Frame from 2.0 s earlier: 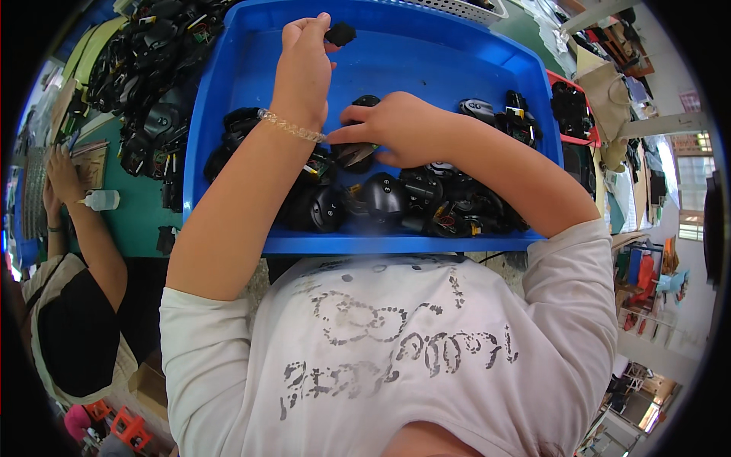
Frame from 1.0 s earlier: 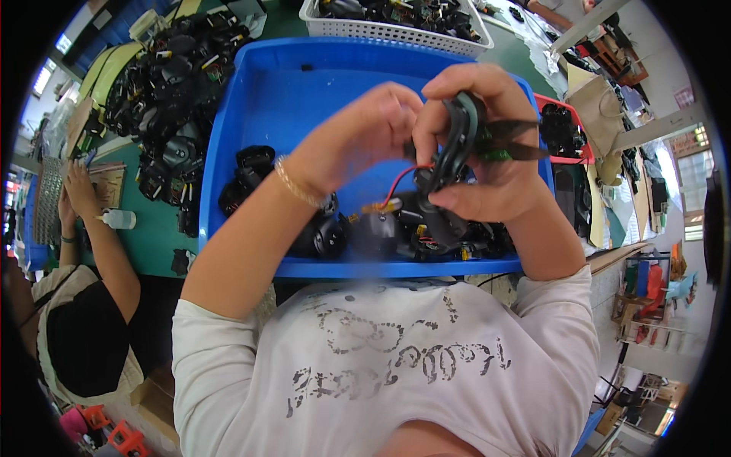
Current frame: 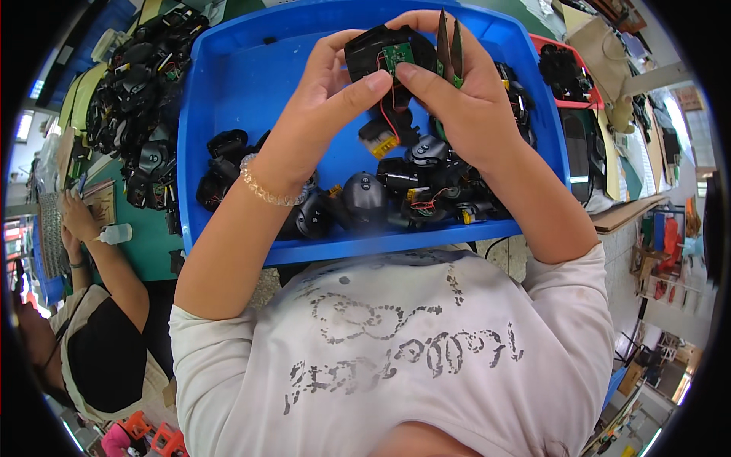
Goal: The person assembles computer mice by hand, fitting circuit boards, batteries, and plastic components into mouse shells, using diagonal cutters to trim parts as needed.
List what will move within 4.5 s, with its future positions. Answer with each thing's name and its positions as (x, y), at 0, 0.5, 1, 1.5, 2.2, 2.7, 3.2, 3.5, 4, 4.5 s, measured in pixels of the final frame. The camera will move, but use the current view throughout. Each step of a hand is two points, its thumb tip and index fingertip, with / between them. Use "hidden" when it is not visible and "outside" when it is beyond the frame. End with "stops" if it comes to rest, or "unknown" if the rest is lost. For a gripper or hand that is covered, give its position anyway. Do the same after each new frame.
black mouse assembly with wired battery: (388, 69) (350, 94) (322, 80) (293, 70) (383, 93) (382, 80) (314, 93) (322, 93) (343, 120) (359, 129)
green-handled snips: (450, 59) (457, 79) (430, 95) (404, 100) (500, 61) (471, 79) (451, 61) (405, 81) (451, 63) (458, 49)
small black foam pad: (390, 58) (398, 38) (350, 37) (314, 5) hidden hidden (353, 36) (353, 38) (379, 67) (405, 99)
left hand: (380, 68)/(376, 41) (316, 36)/(373, 21) (275, 34)/(341, 24) (272, 63)/(288, 12) (323, 36)/(399, 64) (325, 52)/(372, 61) (255, 27)/(334, 18) (265, 29)/(322, 25) (343, 50)/(368, 60) (379, 68)/(394, 83)
right hand: (396, 69)/(390, 33) (402, 79)/(404, 46) (368, 162)/(374, 76) (364, 127)/(356, 84) (433, 115)/(421, 44) (400, 106)/(389, 59) (381, 98)/(393, 58) (350, 111)/(361, 80) (385, 64)/(402, 36) (404, 62)/(398, 54)

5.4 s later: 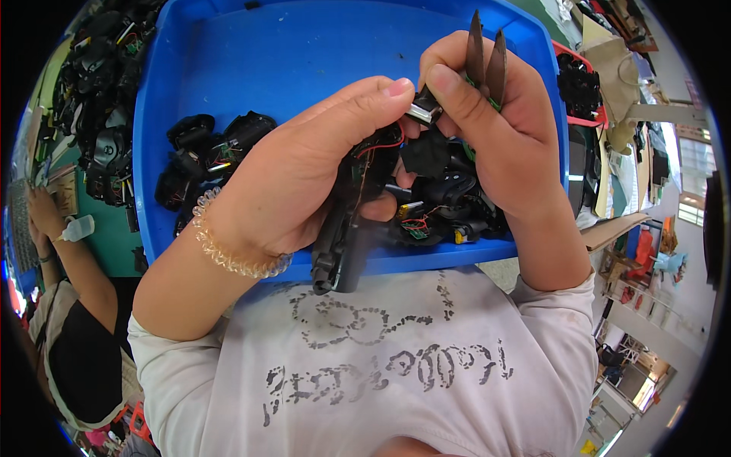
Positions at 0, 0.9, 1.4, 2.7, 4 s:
black mouse assembly with wired battery: (360, 189) (358, 197) (356, 192) (352, 204) (358, 226)
green-handled snips: (484, 74) (482, 89) (528, 85) (484, 244) (516, 219)
small black foam pad: (426, 154) (424, 144) (437, 136) hidden hidden
left hand: (389, 74)/(422, 108) (363, 53)/(405, 125) (348, 42)/(430, 107) (342, 19)/(435, 129) (333, 27)/(453, 140)
right hand: (429, 71)/(420, 86) (438, 76)/(406, 61) (454, 85)/(448, 59) (419, 169)/(421, 151) (401, 204)/(436, 156)

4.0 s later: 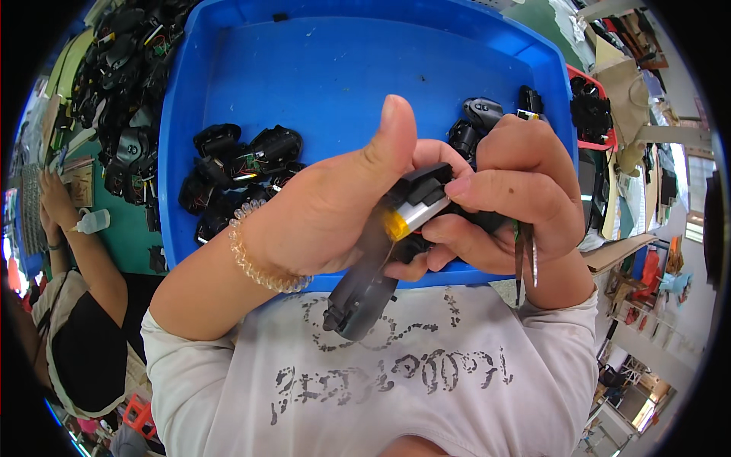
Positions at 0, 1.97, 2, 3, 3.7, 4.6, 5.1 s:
black mouse assembly with wired battery: hidden hidden hidden (499, 121) (437, 149) (420, 177) (423, 126)
green-handled snips: (523, 246) hidden hidden (557, 116) (495, 102) (492, 112) (520, 144)
small black foam pad: hidden (334, 62) (314, 50) (366, 68) hidden hidden hidden
left hand: (375, 65)/(471, 168) (311, 73)/(326, 59) (297, 59)/(315, 45) (327, 37)/(355, 49) (469, 190)/(446, 134) (435, 143)/(447, 148) (420, 109)/(435, 85)
right hand: (423, 227)/(458, 189) outside outside (485, 163)/(474, 68) (456, 106)/(463, 87) (450, 109)/(446, 129) (465, 130)/(483, 91)

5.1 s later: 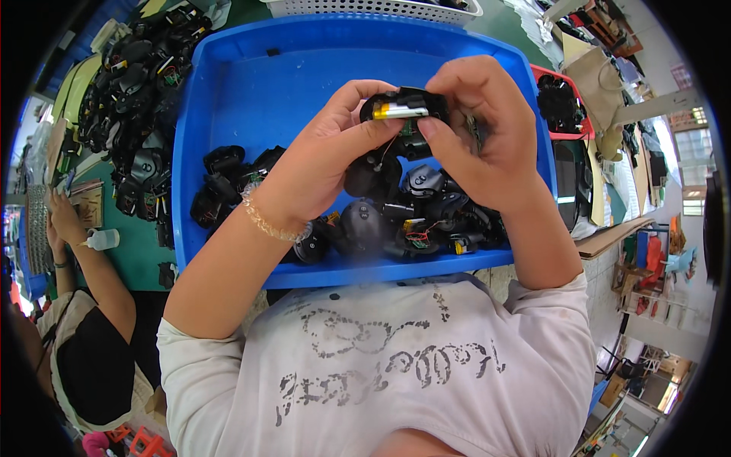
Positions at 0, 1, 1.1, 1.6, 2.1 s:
black mouse assembly with wired battery: (394, 128) (408, 160) (408, 164) (410, 132) (404, 121)
left hand: (390, 115)/(403, 97) (405, 147)/(416, 107) (406, 145)/(413, 104) (410, 95)/(401, 84) (391, 68)/(390, 77)
right hand: (427, 125)/(434, 91) (414, 126)/(404, 99) (411, 123)/(404, 103) (416, 87)/(412, 76) (393, 81)/(401, 72)

